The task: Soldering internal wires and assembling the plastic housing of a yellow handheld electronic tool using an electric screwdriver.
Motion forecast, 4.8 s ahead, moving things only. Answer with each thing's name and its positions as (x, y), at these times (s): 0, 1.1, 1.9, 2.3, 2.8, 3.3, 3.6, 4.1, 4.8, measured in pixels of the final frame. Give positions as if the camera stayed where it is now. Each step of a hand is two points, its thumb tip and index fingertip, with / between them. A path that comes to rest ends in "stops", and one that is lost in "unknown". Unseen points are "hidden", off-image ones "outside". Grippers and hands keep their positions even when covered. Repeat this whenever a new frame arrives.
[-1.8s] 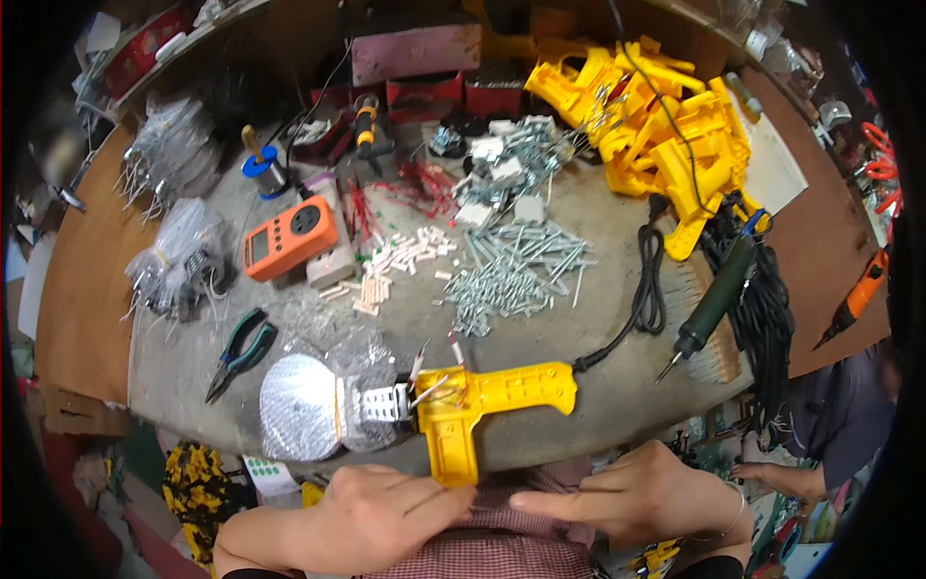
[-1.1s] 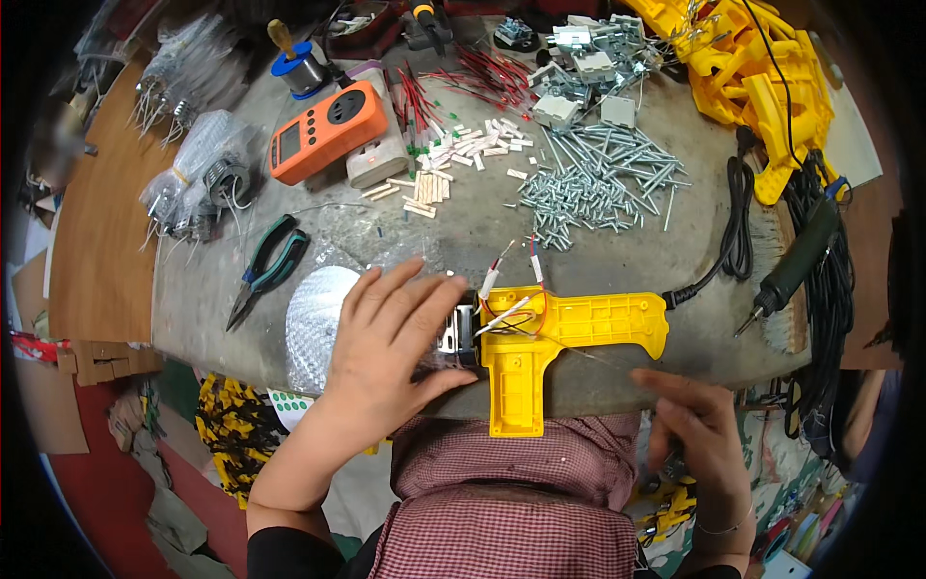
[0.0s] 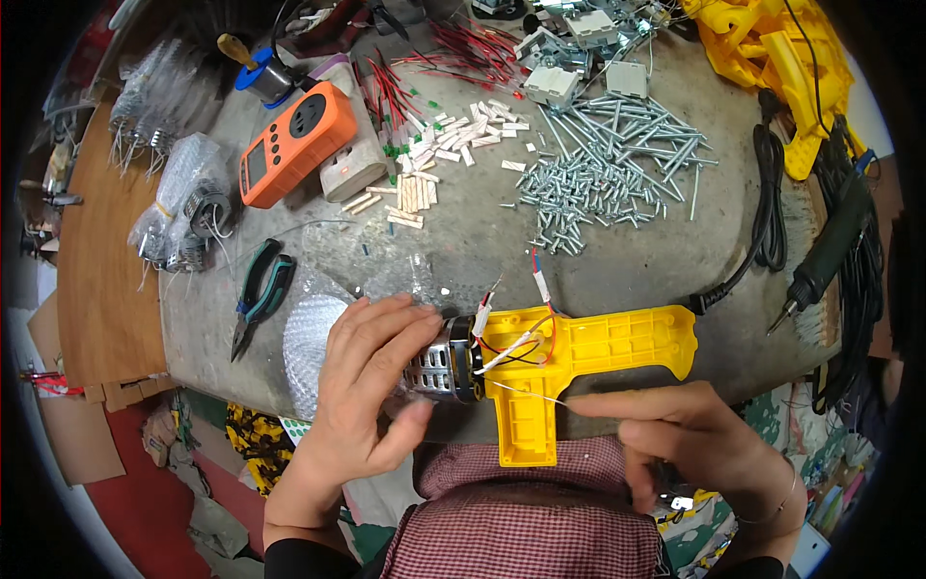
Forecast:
small metal and ceramic thermostat switch: (676, 501) (507, 549) (546, 407) (531, 408) (534, 417) (533, 417) (537, 426) (536, 424) (523, 425)
left hand: (426, 400)/(435, 324) (465, 392)/(438, 311) (540, 459)/(527, 449) (538, 464)/(524, 450) (535, 458)/(513, 422) (530, 458)/(513, 424) (523, 453)/(518, 428) (524, 447)/(517, 439) (405, 426)/(393, 413)
right hand: (625, 436)/(575, 405) (486, 533)/(509, 405) (564, 421)/(554, 373) (559, 431)/(531, 389) (550, 429)/(535, 395) (568, 379)/(545, 329) (576, 381)/(571, 372) (600, 389)/(575, 387) outside

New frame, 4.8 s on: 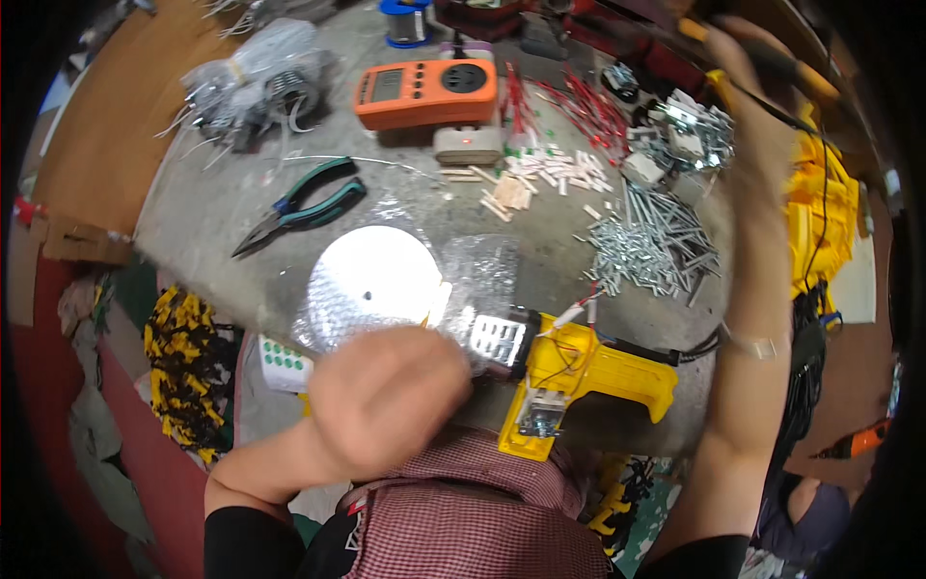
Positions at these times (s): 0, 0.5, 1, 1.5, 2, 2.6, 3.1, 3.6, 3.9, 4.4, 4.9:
black and orange soldering iron: (738, 46) (742, 317) (716, 322) (688, 334) (688, 336) (688, 334) (685, 331) (686, 332) (686, 334) (691, 338) (708, 340)
thin piece of solder wire: (362, 159) (423, 163) (420, 134) (530, 379) (536, 377) (543, 376) (546, 284) (553, 313) (559, 321) (568, 325) (564, 327)
left hand: (441, 384)/(451, 366) (397, 174)/(399, 161) (388, 181)/(403, 157) (485, 374)/(518, 370) (504, 379)/(531, 372) (513, 383)/(534, 375) (557, 312)/(570, 288) (553, 364)/(560, 333) (552, 361)/(562, 333) (548, 364)/(559, 335) (548, 365)/(556, 338)
right hand: (712, 42)/(713, 21) (791, 308)/(776, 296) (762, 304)/(741, 294) (733, 310)/(716, 304) (735, 311)/(719, 303) (733, 309)/(717, 304) (729, 307)/(713, 300) (731, 307)/(715, 299) (729, 308)/(714, 301) (735, 311)/(719, 308) (753, 313)/(738, 307)

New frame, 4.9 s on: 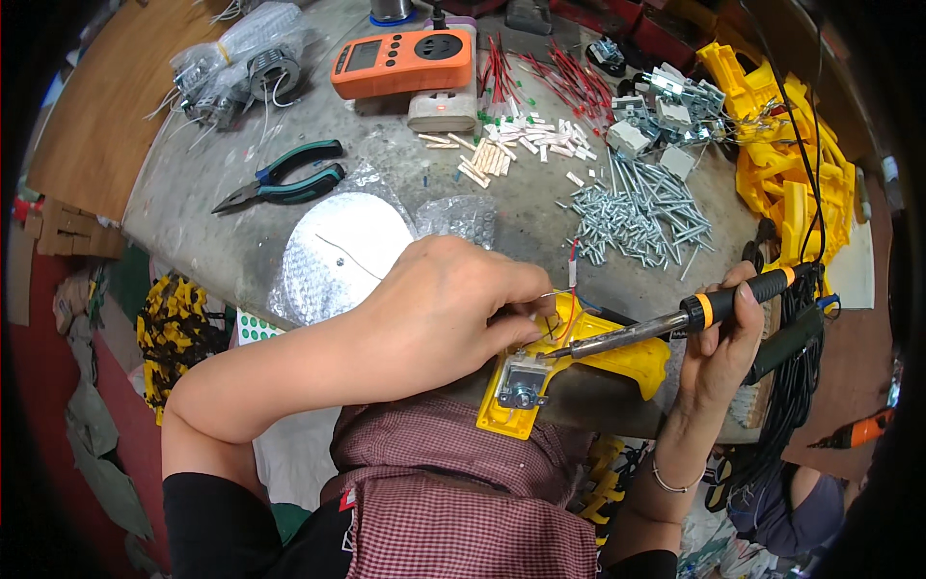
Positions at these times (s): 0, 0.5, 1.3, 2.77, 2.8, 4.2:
black and orange soldering iron: (699, 313) (699, 314) (696, 315) (688, 310) (687, 311) (680, 311)
thin piece of solder wire: (543, 297) (542, 301) (543, 304) (537, 358) (537, 359) hidden
left hand: (524, 335)/(532, 306) (523, 339)/(537, 305) (522, 343)/(541, 306) (486, 363)/(526, 344) (487, 362)/(527, 343) (452, 163)/(471, 151)
right hand: (746, 283)/(729, 278) (743, 290)/(726, 283) (740, 288)/(723, 282) (732, 280)/(715, 277) stops

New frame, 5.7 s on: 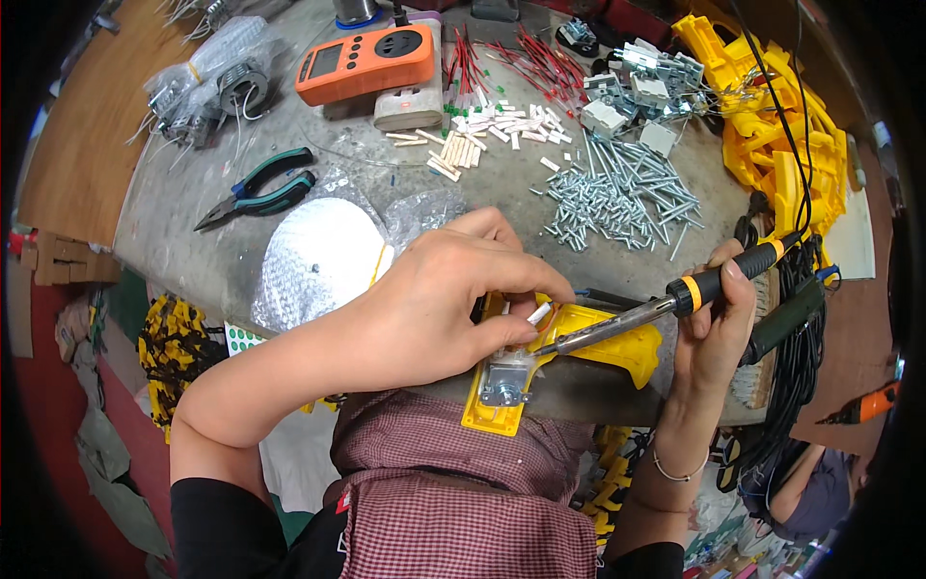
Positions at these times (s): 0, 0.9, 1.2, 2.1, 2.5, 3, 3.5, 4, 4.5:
black and orange soldering iron: (687, 294) (696, 293) (783, 233) hidden hidden hidden hidden outside outside
left hand: (521, 336)/(563, 294) (521, 330)/(562, 287) (522, 333)/(561, 290) (525, 335)/(575, 290) (514, 329)/(562, 285) (510, 331)/(551, 291) (514, 335)/(529, 316) (492, 359)/(502, 343) (486, 358)/(509, 347)
right hand: (730, 262)/(713, 260) (738, 263)/(720, 259) (828, 214)/(811, 197) outside unknown

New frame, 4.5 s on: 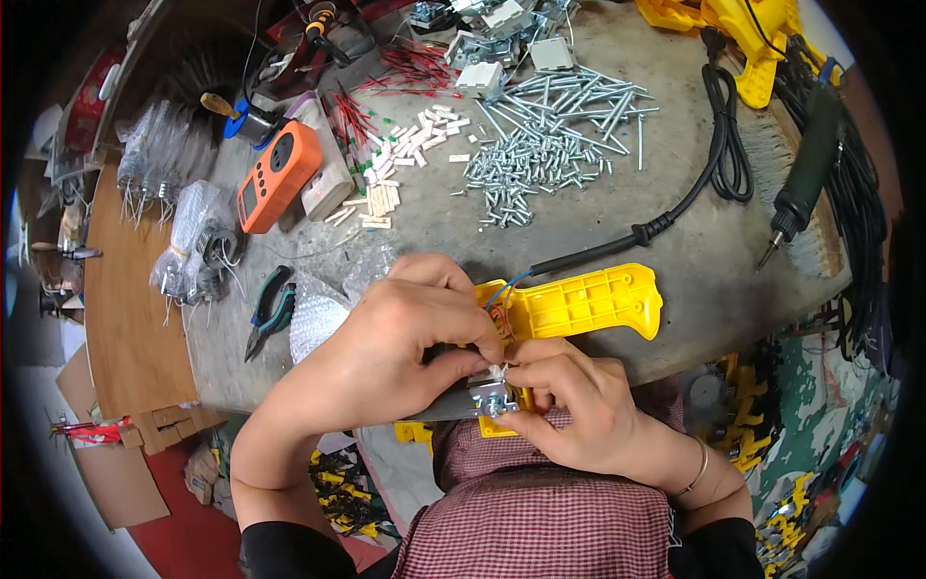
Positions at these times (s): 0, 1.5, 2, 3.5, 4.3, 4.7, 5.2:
yellow tool housing with bubble-wrapped metal head: (506, 318) (484, 324) (487, 323) (473, 320) (478, 318) (484, 330) (491, 319)
small metal and ceramic thermostat switch: (493, 394) (507, 381) (513, 393) hidden hidden hidden hidden
black power cord: (726, 142) (726, 142) (714, 163) (687, 186) (707, 177) (707, 152) (738, 142)
left hand: (476, 372)/(488, 355) (526, 423)/(494, 361) (521, 430)/(502, 364) (519, 414)/(504, 374) (542, 421)/(513, 366) (533, 427)/(554, 330) (526, 417)/(553, 323)
right hand: (504, 417)/(516, 379) (675, 319)/(671, 286) (686, 279)/(684, 244) (525, 344)/(496, 314) (525, 350)/(501, 324) (677, 293)/(644, 258) (677, 303)/(665, 274)

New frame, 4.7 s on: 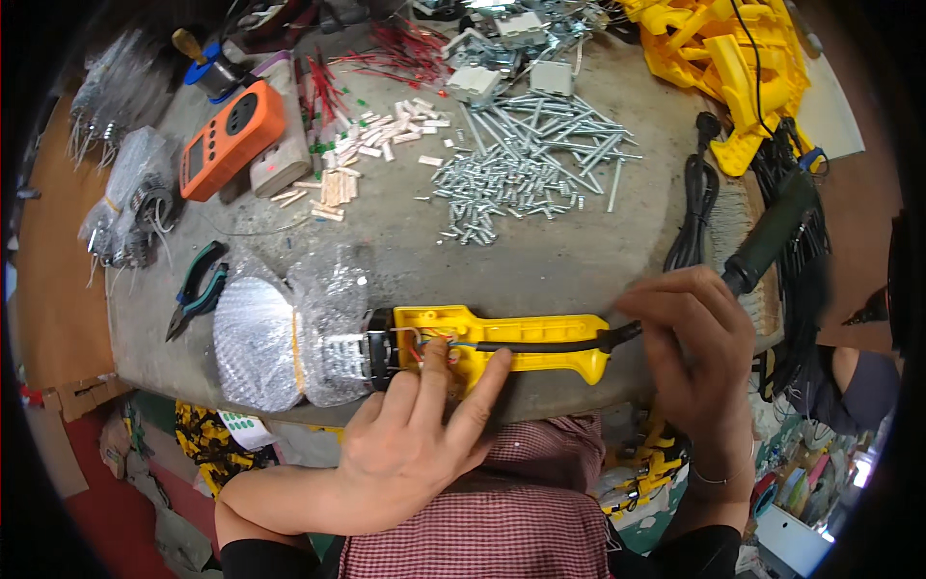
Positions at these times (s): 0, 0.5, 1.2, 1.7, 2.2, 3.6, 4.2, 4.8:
yellow tool housing with bubble-wrapped metal head: (434, 345) (433, 338) (436, 335) (439, 340) (441, 345) (455, 327) (453, 329) (443, 345)
black power cord: (694, 217) (717, 211) (711, 227) (714, 221) (713, 216) (697, 200) (681, 230) (681, 230)
yellow plastic housing cover: hidden hidden hidden outside outside (754, 344) (543, 335) (478, 365)
left hand: (467, 441)/(505, 353) (461, 430)/(503, 346) (466, 424)/(496, 345) (471, 418)/(505, 346) (465, 411)/(507, 348) (481, 432)/(518, 335) (459, 445)/(462, 391) (444, 461)/(416, 399)
right hand: (633, 336)/(612, 302) (625, 342)/(619, 313) (758, 4)/outside outside outside (666, 294)/(668, 294) (525, 335)/(530, 273) (548, 352)/(521, 290)

